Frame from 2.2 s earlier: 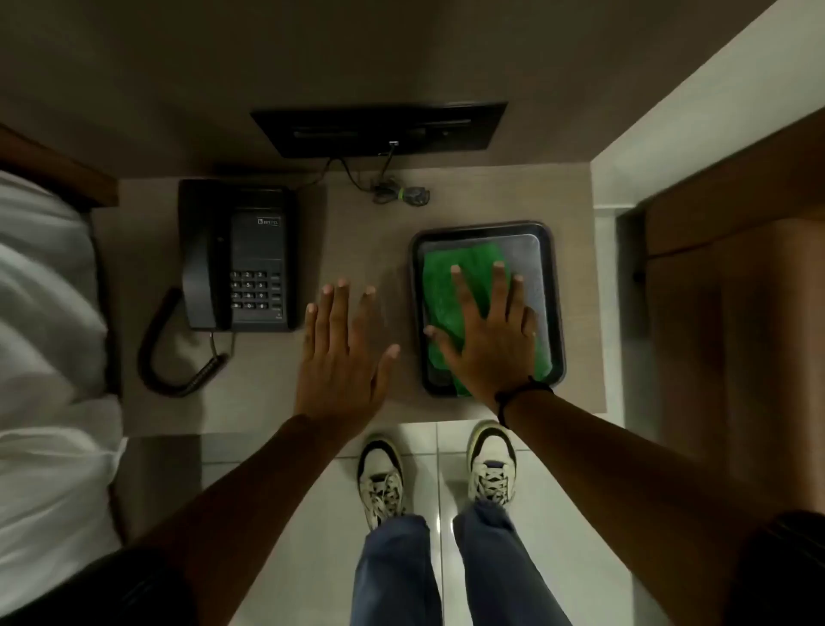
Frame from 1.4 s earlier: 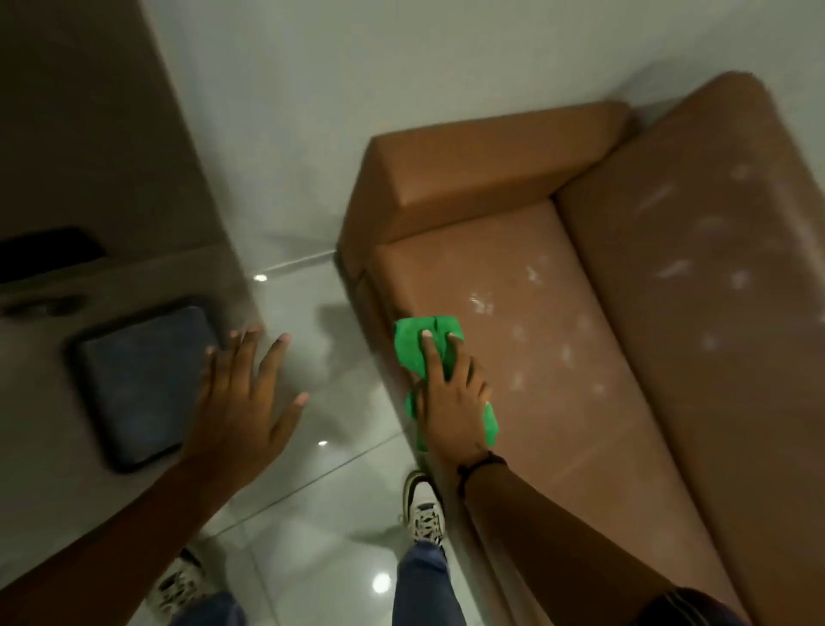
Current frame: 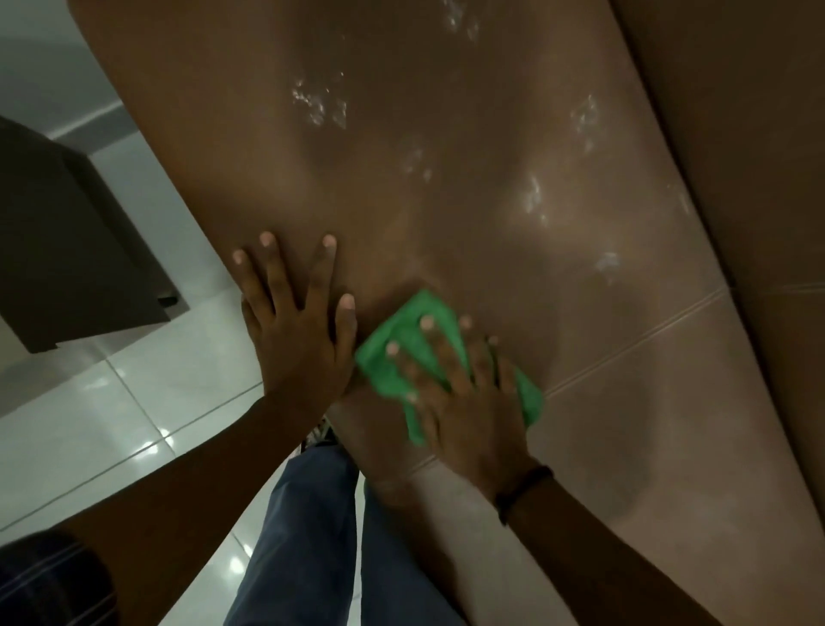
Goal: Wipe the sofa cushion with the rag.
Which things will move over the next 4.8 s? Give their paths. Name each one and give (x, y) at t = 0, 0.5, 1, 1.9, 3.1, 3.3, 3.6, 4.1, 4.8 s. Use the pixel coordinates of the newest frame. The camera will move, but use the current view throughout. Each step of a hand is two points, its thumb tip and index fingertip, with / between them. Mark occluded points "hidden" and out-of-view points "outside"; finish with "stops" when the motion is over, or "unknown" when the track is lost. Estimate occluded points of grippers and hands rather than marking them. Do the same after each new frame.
green rag: (446, 370) (463, 315) (428, 245) (454, 262) (566, 192) (573, 248) (619, 171) (652, 195) (612, 126)
left hand: (345, 292)/(316, 243) (342, 293)/(314, 241) (351, 292)/(315, 241) (360, 292)/(325, 237) (427, 265)/(386, 203) (426, 268)/(385, 206) (431, 269)/(387, 204) (430, 275)/(393, 210) (431, 276)/(398, 213)
right hand: (407, 389)/(397, 340) (412, 318)/(424, 262) (386, 263)/(393, 207) (413, 280)/(421, 224) (507, 211)/(522, 156) (544, 254)/(549, 201) (587, 191)/(592, 137) (615, 210)/(617, 157) (572, 128)/(598, 66)

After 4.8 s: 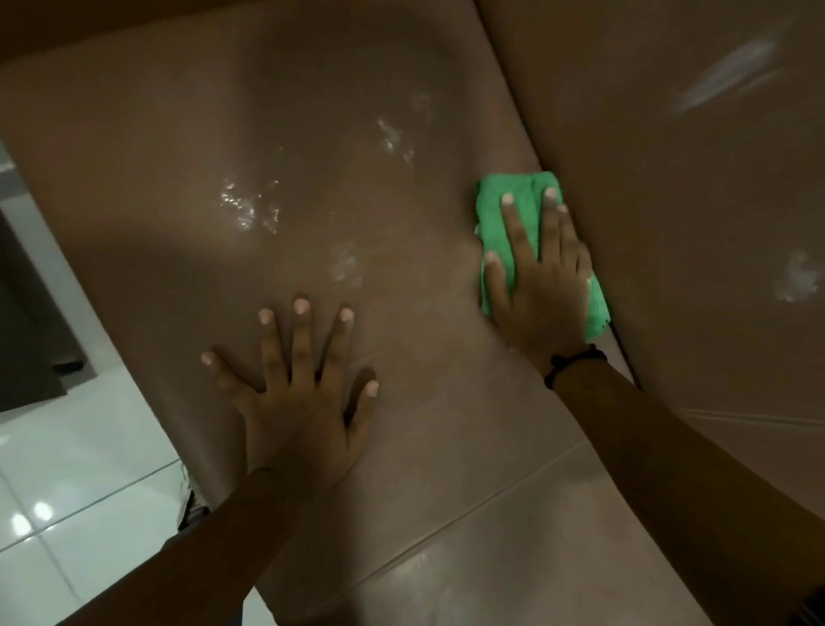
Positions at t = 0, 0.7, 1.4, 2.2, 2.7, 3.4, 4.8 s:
green rag: (536, 256) (387, 293) (293, 204) (302, 187) (316, 146) (445, 145) (461, 102)
left hand: (362, 380)/(331, 315) (338, 365)/(289, 297) (243, 291)/(181, 234) (258, 290)/(221, 222) (258, 284)/(231, 214) (282, 260)/(257, 178) (376, 203)/(364, 129)
right hand: (501, 250)/(524, 199) (333, 292)/(331, 235) (246, 222)/(229, 163) (244, 203)/(230, 147) (265, 155)/(265, 97) (401, 124)/(429, 80) (416, 101)/(424, 54)

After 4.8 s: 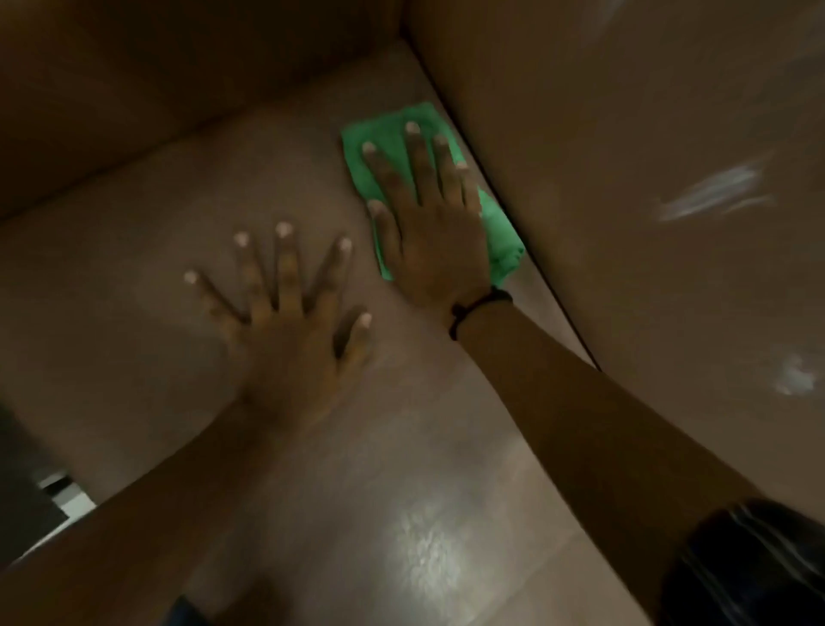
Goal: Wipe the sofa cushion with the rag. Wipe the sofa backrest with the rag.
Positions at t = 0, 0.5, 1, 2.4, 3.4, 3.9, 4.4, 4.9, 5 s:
green rag: (429, 198) (462, 216) (481, 267) outside hidden hidden outside outside (754, 198)
left hand: (358, 313)/(333, 244) (395, 280)/(369, 208) (389, 282)/(374, 209) (520, 309)/(501, 237) unknown
right hand: (383, 205)/(384, 153) (425, 235)/(424, 179) (436, 275)/(434, 225) outside/(753, 360) unknown

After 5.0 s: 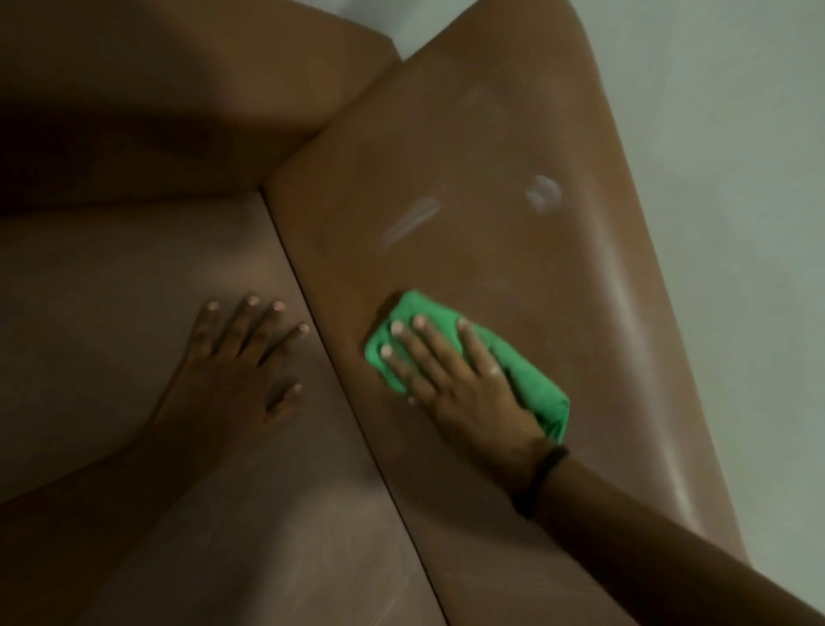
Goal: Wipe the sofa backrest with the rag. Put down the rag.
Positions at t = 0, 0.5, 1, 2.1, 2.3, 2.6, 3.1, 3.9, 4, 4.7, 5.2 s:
green rag: (467, 369) (486, 347) (486, 244) (641, 295) (631, 366) (454, 321) (383, 400) (269, 439) (231, 516) outside hidden
left hand: (292, 383)/(295, 323) (293, 379)/(294, 319) (289, 381)/(291, 322) (294, 386)/(295, 323) (293, 386)/(291, 324) (292, 385)/(293, 323) (247, 383)/(249, 314) (121, 388)/(132, 307) (100, 430)/(115, 346) unknown
right hand: (423, 384)/(400, 336) (448, 351)/(421, 297) (427, 270)/(401, 211) (577, 293)/(594, 226) (559, 387)/(553, 326) (400, 340)/(382, 286) (335, 408)/(314, 368) (195, 459)/(208, 402) (157, 534)/(157, 470) outside unknown

